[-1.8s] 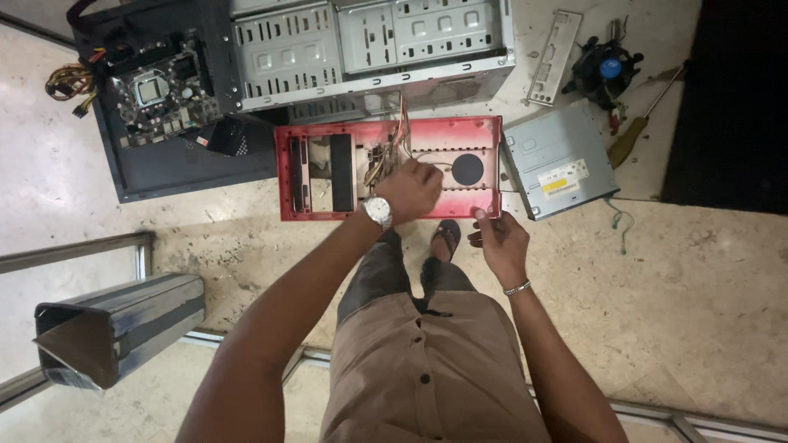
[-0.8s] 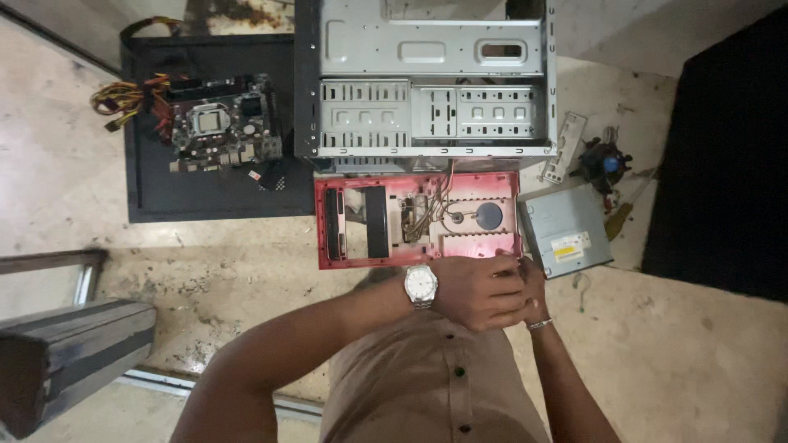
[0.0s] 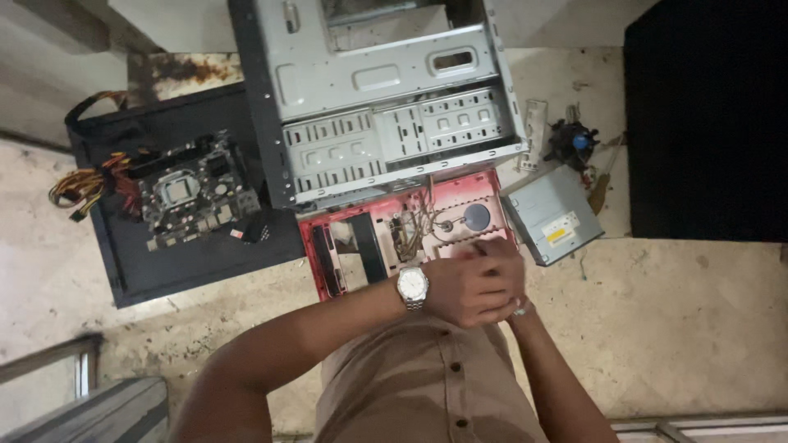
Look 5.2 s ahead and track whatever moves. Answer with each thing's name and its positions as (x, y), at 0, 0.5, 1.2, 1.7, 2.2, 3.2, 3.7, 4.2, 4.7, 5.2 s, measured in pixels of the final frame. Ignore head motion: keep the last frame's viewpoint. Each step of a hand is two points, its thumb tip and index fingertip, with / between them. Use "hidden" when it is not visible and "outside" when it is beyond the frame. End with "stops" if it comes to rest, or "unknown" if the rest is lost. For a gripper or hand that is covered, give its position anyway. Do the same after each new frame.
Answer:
left hand: (512, 323)/(523, 313) (501, 314)/(514, 302) (439, 239)/(436, 229) (484, 291)/(487, 288) (429, 237)/(433, 231) (453, 223)/(449, 220) (452, 224)/(445, 224) (440, 221)/(440, 214) (406, 281)/(380, 213) (402, 283)/(379, 214)
right hand: (494, 246)/(518, 256) (439, 231)/(443, 225) (456, 231)/(453, 223) (443, 241)/(443, 223) (475, 225)/(475, 217) (456, 273)/(466, 242) (457, 271)/(465, 242) (452, 274)/(465, 237) (446, 225)/(441, 220) (449, 225)/(445, 219)

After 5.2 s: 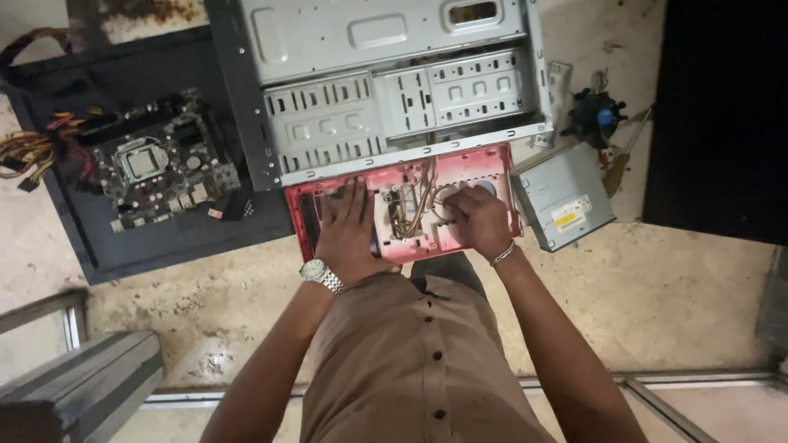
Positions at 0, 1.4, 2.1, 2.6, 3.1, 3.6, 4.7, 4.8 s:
grey optical drive with yellow label: (563, 197) (563, 197) (563, 197) (563, 197) (570, 202) (594, 246) (337, 144) (338, 144)
yellow-handled screwdriver: (627, 153) (621, 161) (665, 200) (519, 262) (578, 251) hidden (420, 184) (422, 185)
left hand: (397, 269)/(374, 193) (389, 212)/(384, 194) (334, 275)/(325, 259) (325, 258)/(323, 243) (310, 263)/(285, 246) (287, 279)/(253, 250) (343, 200)/(330, 169) (341, 200)/(331, 174)
right hand: (450, 208)/(446, 201) (614, 177)/(624, 172) (676, 233)/(677, 226) (503, 318)/(498, 282) (582, 246)/(563, 250) (584, 288)/(577, 294) (370, 207)/(383, 219) (397, 213)/(407, 225)

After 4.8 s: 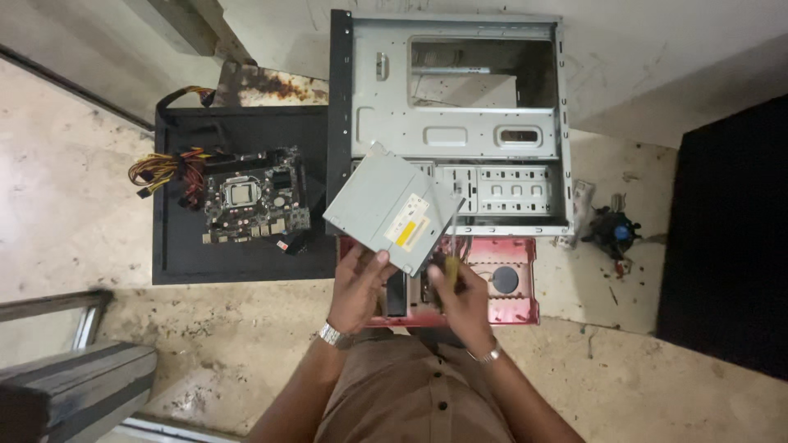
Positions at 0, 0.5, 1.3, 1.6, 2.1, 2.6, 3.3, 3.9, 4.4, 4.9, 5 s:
grey optical drive with yellow label: (394, 208) (394, 203) (406, 176) (405, 177) (392, 185) (390, 185) (392, 186) (376, 186) stops
yellow-handled screwdriver: (453, 253) (541, 282) (490, 252) (491, 253) (449, 242) (429, 239) (411, 228) (428, 213) (428, 206) (423, 220) (428, 208)
left hand: (390, 250)/(383, 230) (392, 247)/(397, 235) (409, 272)/(450, 164) (410, 242)/(453, 149) (394, 246)/(435, 196) (396, 251)/(433, 197) (405, 251)/(438, 197) (427, 239)/(421, 235) (431, 230)/(425, 225) stops
right hand: (431, 270)/(436, 283) (555, 306)/(574, 293) (525, 264)/(571, 236) (525, 265)/(581, 236) (467, 246)/(507, 208) (442, 249)/(471, 214) (423, 220)/(426, 204) (411, 229)/(422, 198) (412, 219)/(427, 181) (423, 235)/(400, 167) (421, 221)/(422, 171)

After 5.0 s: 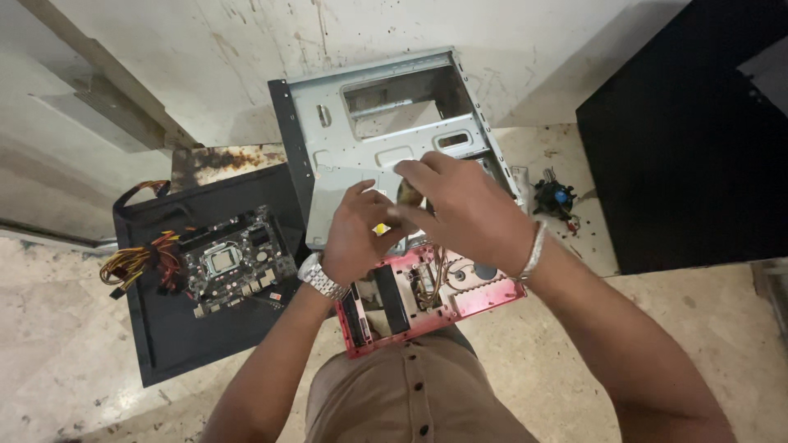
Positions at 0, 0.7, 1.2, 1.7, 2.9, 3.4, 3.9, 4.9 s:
yellow-handled screwdriver: (406, 199) (403, 199) (405, 212) (404, 208) (446, 150) (422, 143) (420, 141) (410, 132)
left hand: (414, 227)/(405, 225) (420, 230)/(406, 226) (414, 228)/(402, 228) (408, 227)/(393, 233) (396, 249)/(392, 249) stops
right hand: (404, 211)/(392, 171) (400, 213)/(383, 176) (389, 231)/(376, 181) (394, 226)/(377, 175) (461, 147)/(471, 108) (433, 129)/(438, 92) (427, 128)/(432, 90) (398, 105)/(422, 95)

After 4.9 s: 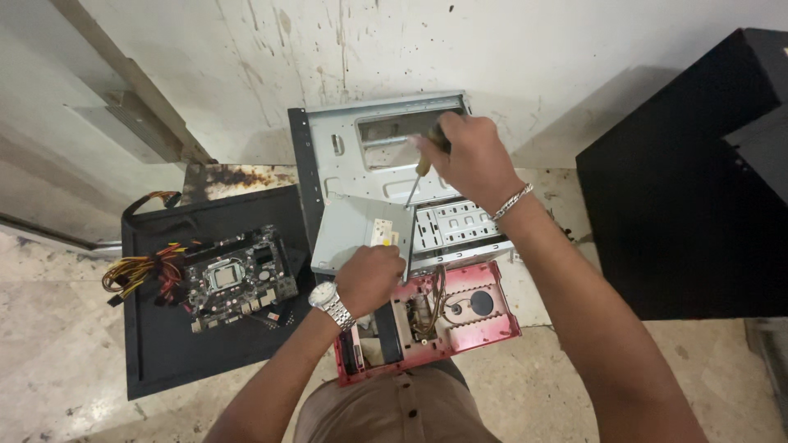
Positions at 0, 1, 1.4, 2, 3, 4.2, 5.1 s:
left hand: (399, 281)/(396, 280) (387, 205)/(386, 199) (375, 198)/(383, 191) (381, 204)/(386, 194) (379, 203)/(386, 194) (400, 215)/(397, 198) (406, 208)/(405, 205)
right hand: (412, 145)/(435, 138) (415, 142)/(427, 117) (412, 147)/(417, 126) (434, 131)/(422, 108) (416, 133)/(428, 111) (428, 141)/(420, 116) (426, 144)/(423, 122)

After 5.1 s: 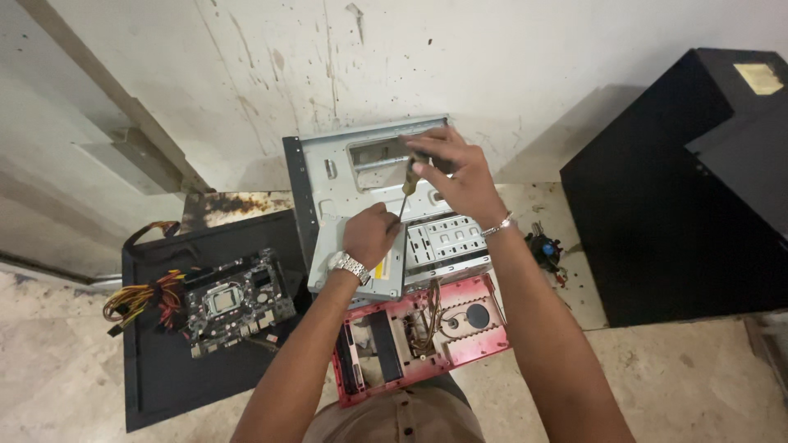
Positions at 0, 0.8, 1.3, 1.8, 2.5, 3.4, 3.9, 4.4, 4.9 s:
yellow-handled screwdriver: (408, 191) (412, 189) (416, 189) (418, 191) (414, 189) (417, 186) (422, 184) (478, 176) (501, 350)
left hand: (398, 226)/(397, 223) (398, 225)/(398, 223) (399, 226)/(398, 223) (399, 225)/(398, 223) (401, 226)/(396, 225) (401, 225)/(395, 222) (401, 225)/(396, 222) (402, 214)/(398, 214) (407, 301)/(412, 302)
right hand: (411, 163)/(406, 144) (410, 168)/(409, 141) (421, 167)/(407, 141) (425, 166)/(423, 122) (411, 165)/(419, 138) (418, 168)/(424, 135) (419, 167)/(424, 134) (496, 160)/(514, 130) (416, 312)/(421, 305)

